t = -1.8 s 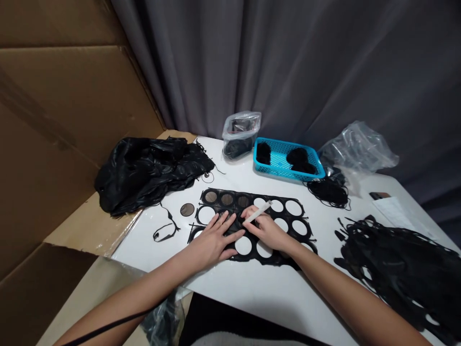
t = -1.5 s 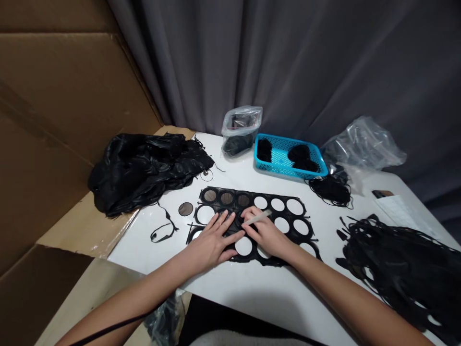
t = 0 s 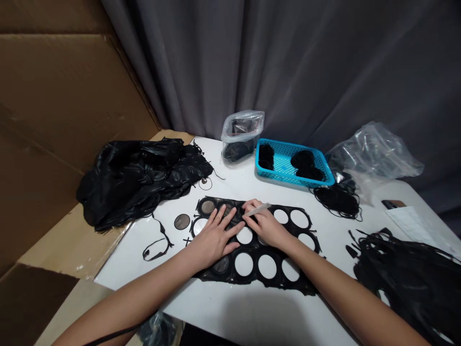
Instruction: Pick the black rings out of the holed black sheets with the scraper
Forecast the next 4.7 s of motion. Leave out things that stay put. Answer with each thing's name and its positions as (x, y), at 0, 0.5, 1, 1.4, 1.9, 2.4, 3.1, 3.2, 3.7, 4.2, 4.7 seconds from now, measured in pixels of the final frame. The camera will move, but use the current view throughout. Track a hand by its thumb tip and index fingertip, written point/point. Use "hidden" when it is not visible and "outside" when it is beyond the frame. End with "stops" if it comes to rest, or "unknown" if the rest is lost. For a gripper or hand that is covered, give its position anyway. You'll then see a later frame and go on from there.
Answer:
white scraper: (256, 210) (258, 190) (236, 204) (228, 203) (217, 203) (216, 203) (241, 221) (241, 231) (238, 230) stops
bunch of thin black discs: hidden (244, 195) (221, 210) (221, 205) (202, 208) (199, 209) (223, 224) (219, 234) (219, 238) stops
left hand: (238, 245)/(245, 223) (232, 246)/(232, 218) (225, 245)/(226, 222) (225, 244)/(226, 222) (209, 237)/(206, 220) (207, 239)/(206, 222) (212, 255)/(215, 236) (217, 267)/(221, 245) (217, 273)/(222, 251) (216, 268)/(223, 247) (216, 267)/(223, 248)
right hand: (244, 217)/(243, 220) (251, 192)/(247, 194) (226, 213)/(229, 217) (231, 207)/(226, 209) (209, 205)/(205, 207) (205, 213)/(208, 217) (230, 217)/(225, 219) (228, 231)/(223, 233) (224, 238)/(226, 245) (224, 241)/(221, 247) (223, 241)/(221, 247)

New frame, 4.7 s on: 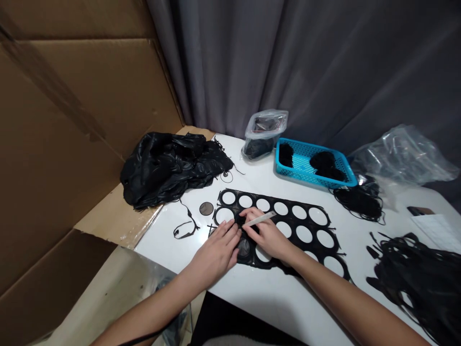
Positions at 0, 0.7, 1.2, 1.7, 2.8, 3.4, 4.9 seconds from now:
white scraper: (259, 219) (273, 242) (263, 245) (277, 229) outside (384, 282) (392, 235)
bunch of thin black discs: (241, 222) (246, 246) (240, 249) (255, 228) (424, 277) hidden hidden
left hand: (238, 248)/(245, 232) (240, 272)/(245, 256) (239, 282)/(245, 264) (239, 281)/(245, 263) (228, 267)/(235, 257) (317, 285)/(334, 267) (331, 249)/(329, 246)
right hand: (245, 225)/(244, 231) (257, 237)/(250, 238) (248, 253)/(252, 262) (264, 229)/(255, 226) (431, 270)/(434, 278) (353, 269)/(352, 277) (355, 229)/(356, 239)

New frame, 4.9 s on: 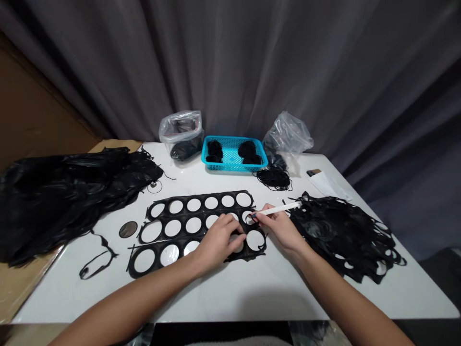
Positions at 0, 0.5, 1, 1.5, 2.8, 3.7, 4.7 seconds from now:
white scraper: (277, 209) (270, 212) (270, 221) (268, 230) (262, 222) (269, 218) (265, 242)
large black ring: (251, 218) (242, 219) (238, 222) (237, 225) (234, 226) (234, 221) (234, 226)
left hand: (244, 235)/(245, 233) (239, 224)/(238, 229) (239, 220)/(238, 228) (240, 223)/(239, 228) (237, 222)/(235, 227) (234, 220)/(232, 226) (236, 226)/(232, 231)
right hand: (254, 213)/(260, 219) (244, 215)/(251, 222) (242, 219)/(246, 227) (242, 224)/(241, 230) (239, 227)/(243, 232) (247, 220)/(252, 226) (241, 230)/(236, 233)

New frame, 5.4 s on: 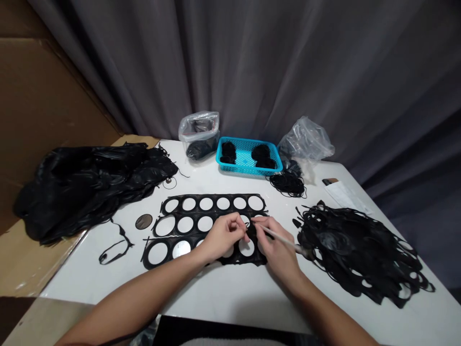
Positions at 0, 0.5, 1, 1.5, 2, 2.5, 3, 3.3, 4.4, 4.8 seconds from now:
white scraper: (283, 240) (322, 215) (277, 223) (287, 240) (274, 240) (285, 226) (292, 224) (294, 219) (283, 173) (237, 149)
large black ring: (249, 230) (220, 200) (237, 223) (243, 222) (240, 224) (232, 217) (236, 220) (239, 219) (218, 204) (211, 203)
small black ring: hidden hidden hidden hidden hidden (245, 223) (255, 222) (255, 222) (254, 185) (227, 159)
left hand: (246, 230)/(245, 231) (227, 204)/(221, 208) (239, 228)/(232, 224) (247, 224)/(245, 213) (249, 227)/(246, 213) (241, 216)/(239, 206) (241, 220)/(243, 205) (248, 227)/(245, 208) (223, 202)/(225, 192) (212, 190)/(211, 193)
right hand: (257, 226)/(255, 228) (289, 206)/(295, 214) (259, 226)/(263, 232) (260, 230)/(258, 235) (249, 235)/(250, 243) (254, 224)/(257, 231) (259, 220)/(262, 224) (263, 216)/(264, 220) (256, 177)/(260, 183) (230, 157)/(232, 158)

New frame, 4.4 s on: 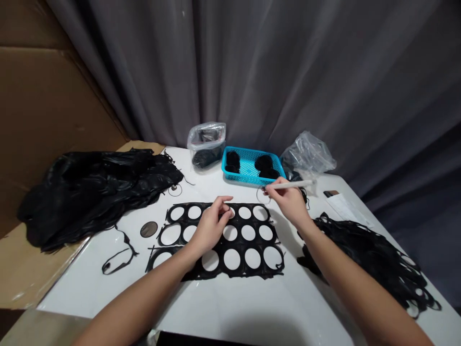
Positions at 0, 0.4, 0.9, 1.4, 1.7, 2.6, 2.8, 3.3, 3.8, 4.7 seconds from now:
white scraper: (292, 185) (244, 159) (262, 190) (318, 190) (315, 204) (287, 238) (290, 224) (271, 207) (265, 216) (274, 237)
large black ring: (228, 212) (221, 212) (229, 213) (286, 195) hidden hidden hidden hidden hidden hidden
small black ring: (263, 195) (234, 168) hidden hidden hidden hidden hidden hidden hidden hidden
left hand: (233, 211)/(234, 201) (223, 199)/(221, 202) (229, 200)/(225, 206) (245, 232)/(248, 222) (258, 282)/(273, 262) (258, 305)/(278, 269) (258, 307)/(277, 271) (249, 254)/(249, 225) (246, 255)/(245, 227) (250, 256)/(246, 224)
right hand: (265, 187)/(269, 193) (237, 166)/(238, 168) (244, 200)/(251, 204) (289, 190)/(294, 195) (292, 206)/(292, 208) (272, 239)/(269, 242) (287, 221)/(282, 222) (258, 211)/(260, 216) (251, 219)/(249, 223) (255, 240)/(256, 246)

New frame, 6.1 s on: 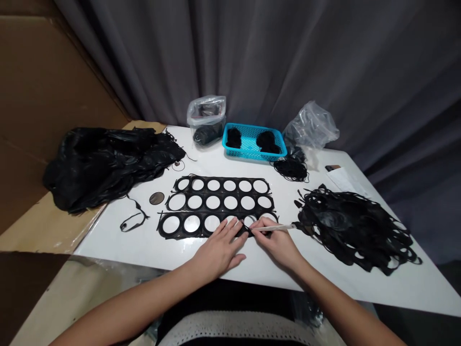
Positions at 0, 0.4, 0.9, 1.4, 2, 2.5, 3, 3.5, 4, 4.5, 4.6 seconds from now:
white scraper: (273, 228) (278, 226) (280, 216) (275, 229) (271, 235) (283, 192) (251, 225) (244, 253) (250, 192) (245, 203) (244, 209)
bunch of thin black rings: (248, 225) (251, 223) (252, 223) (251, 223) (250, 224) (261, 201) (231, 227) (230, 228) (232, 201) (227, 205) (227, 204)
left hand: (244, 256)/(248, 234) (245, 254)/(247, 235) (254, 216)/(253, 198) (245, 257)/(248, 235) (244, 255)/(249, 236) (238, 260)/(241, 235) (232, 260)/(232, 239) (230, 258)/(232, 239) (228, 236)/(229, 220) (228, 233)/(228, 215) (228, 233)/(228, 214)
right hand: (254, 229)/(255, 235) (257, 225)/(257, 230) (268, 222)/(272, 222) (254, 229)/(260, 237) (253, 235)/(252, 239) (264, 196)/(267, 201) (234, 231)/(238, 237) (239, 237)/(230, 238) (237, 199)/(241, 203) (231, 208)/(235, 213) (231, 211)/(233, 217)

